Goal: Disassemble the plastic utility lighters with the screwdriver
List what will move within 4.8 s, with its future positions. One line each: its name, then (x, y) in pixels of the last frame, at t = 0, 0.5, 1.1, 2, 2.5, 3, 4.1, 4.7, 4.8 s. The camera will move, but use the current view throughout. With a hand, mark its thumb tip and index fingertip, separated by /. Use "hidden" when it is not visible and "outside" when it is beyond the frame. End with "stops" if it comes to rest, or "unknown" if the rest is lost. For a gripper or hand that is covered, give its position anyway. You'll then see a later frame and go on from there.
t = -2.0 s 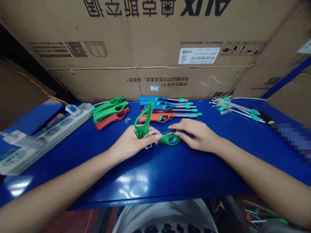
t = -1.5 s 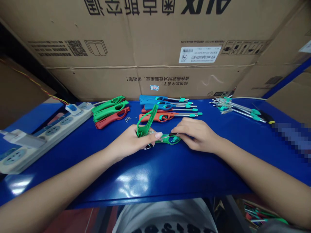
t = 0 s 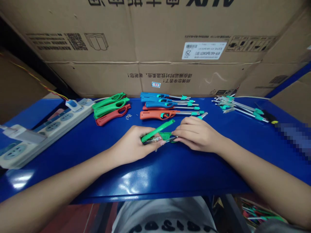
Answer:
green lighter casing: (157, 132) (158, 132) (157, 137) (157, 137) (159, 142) (159, 142) (156, 132) (157, 132) (157, 134)
metal lighter wand assembly: (182, 133) (180, 137) (178, 139) (180, 138) (182, 140) (182, 139) (177, 138) stops
left hand: (165, 143)/(159, 147) (166, 142)/(164, 143) (166, 143)/(165, 141) (166, 143)/(163, 140) (163, 144)/(165, 141) (161, 143)/(165, 142) stops
right hand: (176, 140)/(172, 136) (175, 143)/(169, 139) (172, 144)/(165, 142) (173, 142)/(170, 141) (174, 142)/(166, 139) stops

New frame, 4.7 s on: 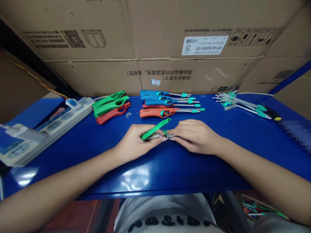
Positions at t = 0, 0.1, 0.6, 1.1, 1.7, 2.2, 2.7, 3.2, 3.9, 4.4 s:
green lighter casing: (156, 130) (157, 132) (154, 126) (145, 128) (143, 128) (142, 127) (146, 127) (149, 122) (163, 129) (167, 135)
metal lighter wand assembly: (177, 136) (177, 136) (176, 136) (183, 130) (182, 130) (187, 123) (186, 123) (182, 126) (232, 99) hidden
left hand: (166, 139)/(163, 138) (166, 140)/(162, 139) (168, 139)/(162, 141) (160, 123)/(165, 128) (155, 119)/(158, 124) (159, 118)/(159, 125) (163, 120)/(158, 129) (167, 123)/(163, 130) (162, 136)/(168, 117) (166, 141)/(169, 130)
right hand: (174, 140)/(167, 136) (174, 140)/(167, 138) (175, 139)/(166, 134) (173, 130)/(172, 132) (174, 137)/(176, 134) (176, 126)/(178, 127) (175, 122)/(176, 128) (176, 123)/(176, 131) (223, 101)/(227, 102) (199, 104)/(197, 101)

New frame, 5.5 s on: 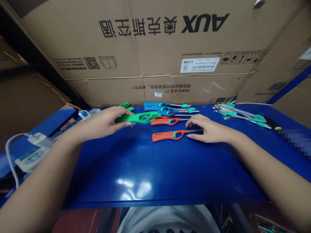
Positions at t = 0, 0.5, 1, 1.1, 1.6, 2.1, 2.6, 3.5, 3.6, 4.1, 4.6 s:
green lighter casing: (137, 118) (115, 108) stops
orange lighter casing: (169, 136) (168, 143) (170, 148) (171, 149) (170, 147) (168, 148) (168, 147) (167, 142) stops
metal lighter wand assembly: (196, 131) (195, 137) hidden hidden hidden hidden hidden (190, 138) (190, 137) (192, 135) (192, 134)
left hand: (132, 123)/(132, 118) (115, 110)/(111, 108) (168, 155)/(171, 145) (168, 154)/(171, 147) (166, 152)/(168, 146) (164, 151)/(166, 146) (166, 152)/(167, 146) (167, 148)/(166, 141) (167, 146)/(166, 139) (165, 141)/(167, 138) (169, 144)/(169, 139)
right hand: (189, 136)/(187, 129) (178, 150)/(178, 140) (175, 157)/(175, 144) (175, 158)/(176, 145) (174, 155)/(178, 144) (171, 156)/(176, 144) (171, 157)/(178, 143) (174, 148)/(178, 139) (175, 143)/(176, 138) (178, 136)/(178, 139) (178, 135)/(176, 137)

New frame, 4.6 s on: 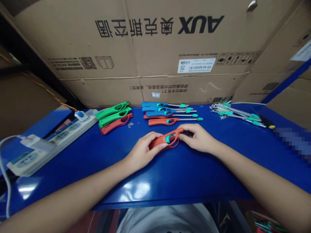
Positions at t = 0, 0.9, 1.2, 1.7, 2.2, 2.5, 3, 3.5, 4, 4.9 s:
orange lighter casing: (165, 140) (155, 134) (156, 136) (158, 138) (147, 125) (153, 132) (161, 142) (155, 138) (161, 138) (160, 142)
metal lighter wand assembly: (190, 134) (188, 136) (188, 134) (191, 129) (191, 117) (180, 135) (184, 140) (195, 133) (227, 117) hidden
left hand: (167, 144)/(167, 139) (162, 138)/(157, 135) (159, 143)/(157, 140) (161, 141)/(158, 143) (157, 130)/(153, 131) (166, 136)/(164, 140) (165, 150)/(163, 144) (155, 145)/(155, 135) (159, 145)/(161, 136) (154, 146)/(156, 141)
right hand: (177, 135)/(174, 137) (175, 138)/(174, 141) (175, 135)/(176, 138) (180, 130)/(182, 134) (191, 114)/(191, 118) (171, 143)/(170, 135) (176, 144)/(177, 145) (189, 139)/(195, 137) (220, 123)/(222, 116) (192, 122)/(186, 118)

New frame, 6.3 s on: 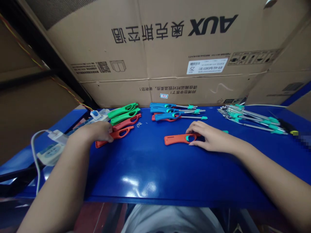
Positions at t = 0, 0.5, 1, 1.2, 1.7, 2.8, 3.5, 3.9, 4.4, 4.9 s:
orange lighter casing: (179, 139) (174, 145) (174, 147) (174, 146) (175, 146) (175, 143) (160, 122) (166, 139) (163, 134) (159, 127)
metal lighter wand assembly: (203, 135) hidden hidden hidden hidden (198, 140) (196, 138) (197, 135) (201, 128) (199, 127)
left hand: (110, 140)/(108, 139) (164, 150)/(165, 134) (171, 151)/(174, 144) (171, 150)/(174, 143) (171, 151)/(174, 144) (170, 144)/(175, 140) (161, 130)/(161, 126) (165, 145)/(166, 142) (159, 134)/(162, 134) (168, 131)/(166, 136)
right hand: (190, 144)/(187, 136) (185, 152)/(182, 142) (182, 154)/(182, 144) (183, 154)/(185, 142) (181, 153)/(187, 141) (184, 147)/(185, 141) (183, 138)/(185, 143) (183, 135)/(185, 140) (190, 126)/(194, 132) (190, 124)/(192, 132)

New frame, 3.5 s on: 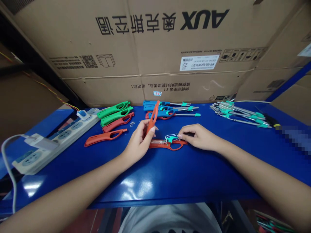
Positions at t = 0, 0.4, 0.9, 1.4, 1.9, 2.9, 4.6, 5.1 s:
orange lighter casing: (153, 121) (161, 138) (157, 133) (153, 126) (157, 131) (171, 145) (128, 148) (108, 130)
metal lighter wand assembly: (190, 135) (191, 133) (195, 126) (193, 125) (188, 133) (191, 130) (231, 115) (230, 117)
left hand: (155, 129)/(155, 125) (160, 144)/(161, 141) (153, 133)/(156, 133) (162, 129)/(160, 135) (169, 138)/(170, 140) (165, 152)/(174, 140) (115, 157)/(119, 155) (97, 138)/(99, 133)
right hand: (177, 136)/(180, 141) (178, 133)/(179, 138) (184, 124)/(188, 130) (184, 122)/(186, 130) (173, 140)/(176, 137) (181, 133)/(180, 129) (220, 120)/(227, 117) (220, 122)/(229, 126)

